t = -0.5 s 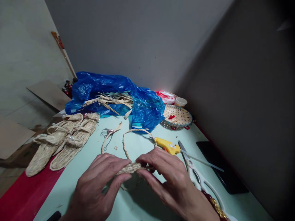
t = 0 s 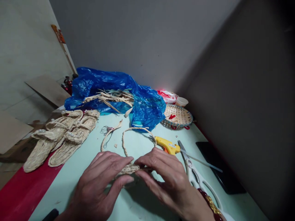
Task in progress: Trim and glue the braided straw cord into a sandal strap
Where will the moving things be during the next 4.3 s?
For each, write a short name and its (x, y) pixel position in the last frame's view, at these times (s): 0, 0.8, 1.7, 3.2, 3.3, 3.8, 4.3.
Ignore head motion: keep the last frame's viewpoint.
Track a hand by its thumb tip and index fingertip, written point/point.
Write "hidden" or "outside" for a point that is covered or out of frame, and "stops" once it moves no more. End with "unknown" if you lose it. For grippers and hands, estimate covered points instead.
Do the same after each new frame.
braided straw cord: (130, 169) (131, 162) (134, 155) (137, 155) (137, 154) (139, 149) (138, 149)
left hand: (126, 170)/(135, 164) (124, 165)/(132, 154) (118, 161)/(119, 149) (114, 157)/(121, 154) (113, 157)/(120, 155) (110, 153)/(117, 151) (130, 152)/(127, 146)
right hand: (139, 173)/(135, 166) (142, 166)/(142, 161) (151, 157)/(151, 153) (150, 156)/(151, 153) (151, 155)/(152, 153) (153, 150)/(153, 148) (153, 156)/(155, 152)

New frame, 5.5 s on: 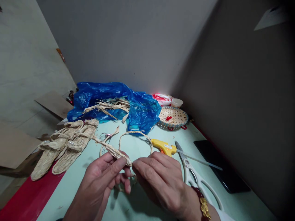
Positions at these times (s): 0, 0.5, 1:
braided straw cord: (118, 155) (113, 152) (87, 143)
left hand: (130, 158)/(129, 162) (126, 151)/(122, 156) (99, 144)/(95, 146)
right hand: (140, 173)/(132, 167) (148, 177)/(143, 162) (170, 162)/(174, 167)

